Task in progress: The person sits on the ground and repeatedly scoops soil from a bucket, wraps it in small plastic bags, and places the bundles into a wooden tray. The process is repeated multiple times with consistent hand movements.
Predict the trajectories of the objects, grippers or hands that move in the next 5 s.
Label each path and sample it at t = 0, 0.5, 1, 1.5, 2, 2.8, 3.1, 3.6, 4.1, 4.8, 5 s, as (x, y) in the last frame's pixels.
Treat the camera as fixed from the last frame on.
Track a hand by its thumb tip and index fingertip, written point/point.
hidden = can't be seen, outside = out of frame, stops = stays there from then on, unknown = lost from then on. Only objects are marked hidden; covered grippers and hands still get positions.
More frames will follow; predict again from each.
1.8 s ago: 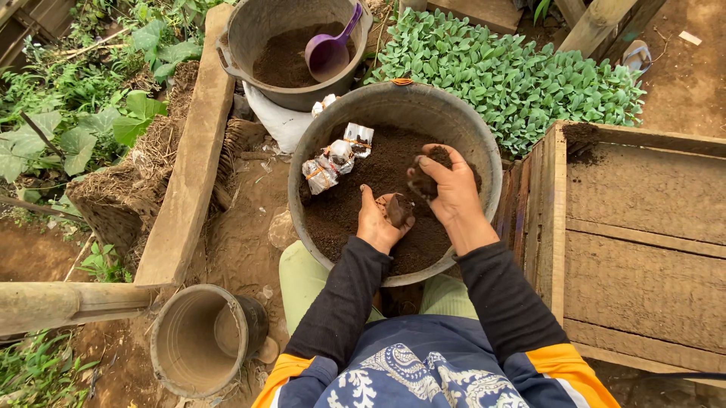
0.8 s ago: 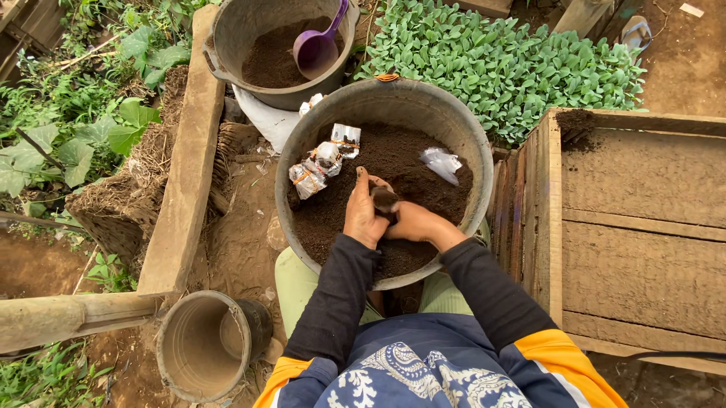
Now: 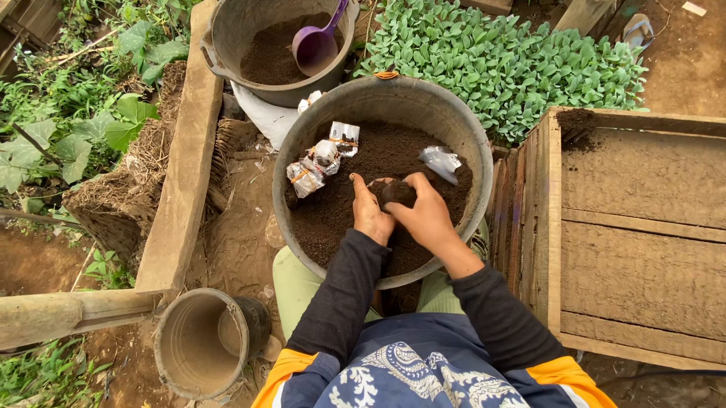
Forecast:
small clear plastic soil bag: (396, 195) (602, 131) (598, 126) hidden hidden hidden hidden hidden hidden hidden hidden
small clear plastic soil bag: hidden hidden hidden hidden (439, 169) (402, 204) (395, 209) (375, 197) (370, 202) (383, 200) (385, 200)
left hand: (355, 173)/(382, 178) (398, 192)/(395, 200) (401, 188)/(398, 197) (399, 191)/(394, 201) (399, 187)/(402, 190) (401, 205)/(405, 211) (389, 193)/(404, 205) (364, 188)/(370, 182) (357, 189)/(363, 179) (388, 211)/(398, 195) (389, 210)/(401, 199)
right hand: (389, 204)/(402, 185) (601, 138)/(612, 133) (593, 119)/(600, 121) (452, 163)/(450, 166) (450, 180)/(449, 175) (425, 199)/(426, 194) (403, 217)/(402, 205) (390, 170)/(400, 150) (385, 166)/(384, 160) (401, 182)/(401, 162) (416, 205)/(399, 205)

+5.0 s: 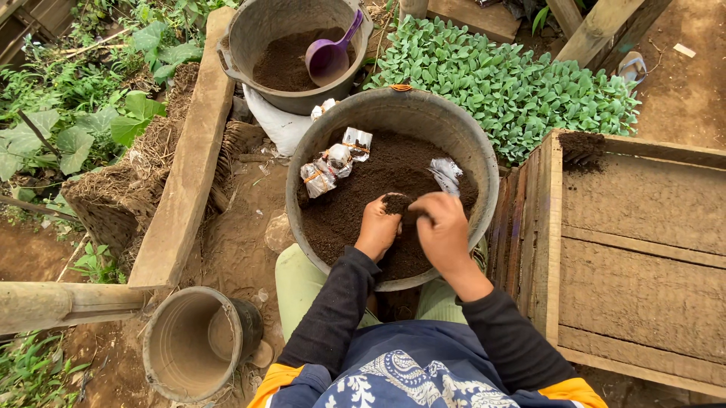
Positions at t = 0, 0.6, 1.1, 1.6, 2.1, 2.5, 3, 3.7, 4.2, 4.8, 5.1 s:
small clear plastic soil bag: (396, 205) (382, 208) (391, 214) (391, 205) (541, 164) (613, 155) hidden hidden hidden hidden hidden
small clear plastic soil bag: hidden hidden hidden hidden hidden hidden hidden (445, 180) (409, 204) (394, 202) (372, 197)
left hand: (398, 216)/(411, 205) (361, 177)/(373, 198) (359, 192)/(381, 200) (363, 182)/(385, 189) (386, 180)/(403, 188) (417, 182)/(420, 196) (416, 183)/(420, 195) (407, 185)/(413, 181) (419, 204)/(419, 214) (392, 199)/(394, 191) (354, 186)/(359, 178)
right hand: (426, 211)/(410, 210) (399, 237)/(410, 219) (407, 168)/(417, 156) (400, 189)/(421, 174) (543, 166)/(557, 159) (607, 153)/(616, 152) (549, 128)/(550, 127) (457, 181)/(460, 178) (417, 219)/(416, 209) (403, 206)/(406, 203) (368, 219)/(369, 206)

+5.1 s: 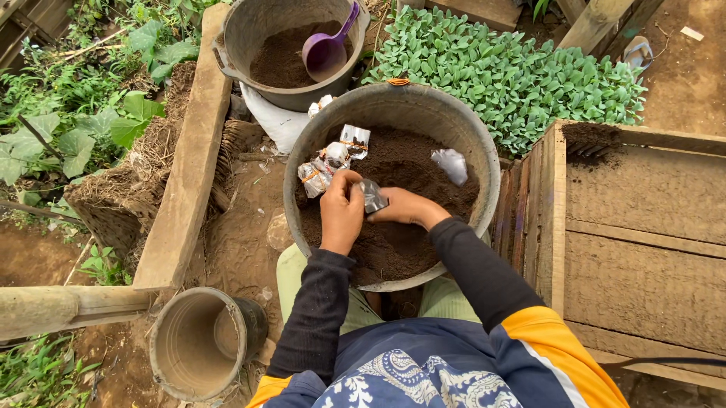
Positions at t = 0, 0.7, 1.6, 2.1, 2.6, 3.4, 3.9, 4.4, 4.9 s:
small clear plastic soil bag: (372, 196) (396, 206) (386, 200) (389, 208) (394, 214) (381, 211) (377, 209) (391, 210) (422, 189)
left hand: (354, 186)/(358, 177) (393, 209)/(402, 207) (384, 188)/(396, 181) (391, 195)/(402, 190) (395, 207)/(402, 202) (366, 177)/(386, 197) (350, 179)/(376, 192) (361, 190)/(387, 193) (368, 175)/(399, 184)
right hand: (369, 218)/(369, 204) (420, 167)/(423, 145) (389, 251)/(391, 218) (435, 161)/(437, 155) (419, 185)/(423, 166) (411, 200)/(413, 187) (397, 204)/(399, 184) (400, 175)/(412, 157) (433, 194)/(440, 177)

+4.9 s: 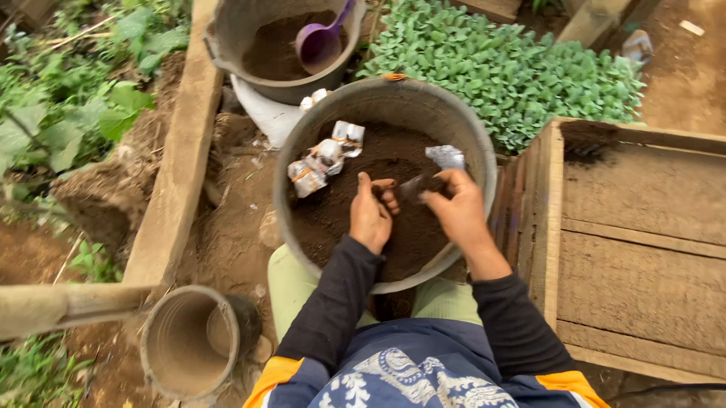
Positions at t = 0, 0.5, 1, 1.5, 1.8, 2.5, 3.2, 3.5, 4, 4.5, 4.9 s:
small clear plastic soil bag: (415, 189) (641, 143) (617, 133) hidden hidden hidden hidden hidden hidden hidden hidden
small clear plastic soil bag: hidden hidden hidden hidden (446, 176) (400, 221) (370, 224) (353, 215) (366, 218) (374, 222) (387, 207)
left hand: (361, 175)/(391, 184) (400, 191)/(396, 197) (403, 190)/(398, 199) (401, 190)/(393, 201) (401, 186)/(399, 194) (404, 216)/(405, 219) (364, 214)/(369, 203) (336, 211)/(334, 197) (354, 214)/(352, 195) (363, 212)/(368, 204) (375, 222)/(377, 210)
right hand: (426, 194)/(433, 177) (638, 143)/(652, 141) (614, 138)/(619, 126) (454, 162)/(454, 164) (461, 180)/(459, 177) (408, 225)/(407, 218) (370, 256)/(368, 242) (365, 236)/(361, 224) (385, 204)/(376, 198) (379, 218)/(379, 202) (416, 169)/(407, 171)

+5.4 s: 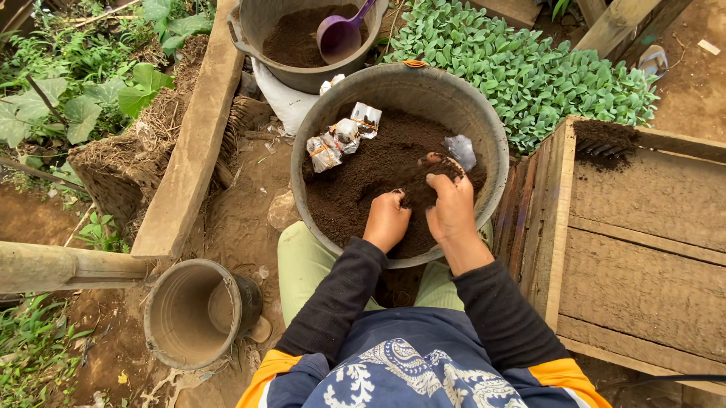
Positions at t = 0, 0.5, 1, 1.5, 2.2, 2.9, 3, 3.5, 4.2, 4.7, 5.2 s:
small clear plastic soil bag: (404, 201) (412, 207) (370, 197) (392, 201) (404, 192) (396, 191) (400, 194) (430, 181) (644, 153) hidden hidden
small clear plastic soil bag: (444, 192) (444, 192) (444, 192) (444, 192) (444, 192) (444, 192) (444, 192) (444, 192) (444, 192) (444, 192) (432, 210)
left hand: (403, 210)/(403, 198) (406, 205)/(414, 192) (356, 165)/(372, 177) (357, 180)/(394, 184) (384, 165)/(399, 178) (365, 158)/(394, 173) (371, 162)/(403, 172) (383, 152)/(420, 158) (402, 160)/(410, 168) (402, 164)/(411, 170) (380, 174)/(393, 180)
right hand: (428, 174)/(429, 154) (421, 222)/(415, 214) (372, 203)/(378, 187) (406, 151)/(419, 136) (423, 202)/(409, 177) (424, 156)/(433, 141) (421, 147)/(433, 131) (438, 183)/(446, 169) (642, 151)/(650, 150) (585, 121)/(584, 116) (424, 201)/(427, 199)

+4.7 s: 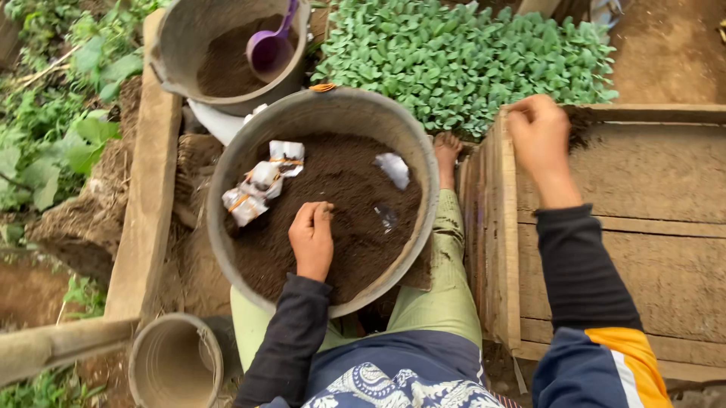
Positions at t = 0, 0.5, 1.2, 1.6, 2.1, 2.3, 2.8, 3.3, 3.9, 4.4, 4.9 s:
small clear plastic soil bag: (386, 219) (374, 236) (340, 232) (346, 237) (315, 231) (313, 229) (337, 217) (338, 220) (334, 240) (317, 237) (336, 229)
left hand: (320, 205)/(332, 208) (295, 222)/(313, 224) (344, 229)/(353, 238) (344, 237)/(347, 228) (302, 223)/(304, 213) (296, 224)/(292, 218) (334, 228)/(334, 226) (342, 231)/(352, 223) (318, 222)/(329, 207) (299, 202)/(320, 214) (294, 213)/(333, 211)
right hand: (511, 115)/(509, 110) (364, 228)/(369, 224) (347, 247)/(344, 242) (350, 239)/(349, 242) (324, 215)/(318, 192) (326, 248)/(326, 238) (330, 169)/(337, 154) (345, 205)/(344, 180) (339, 256)/(333, 241) (340, 256)/(332, 241) (326, 190)/(339, 169)

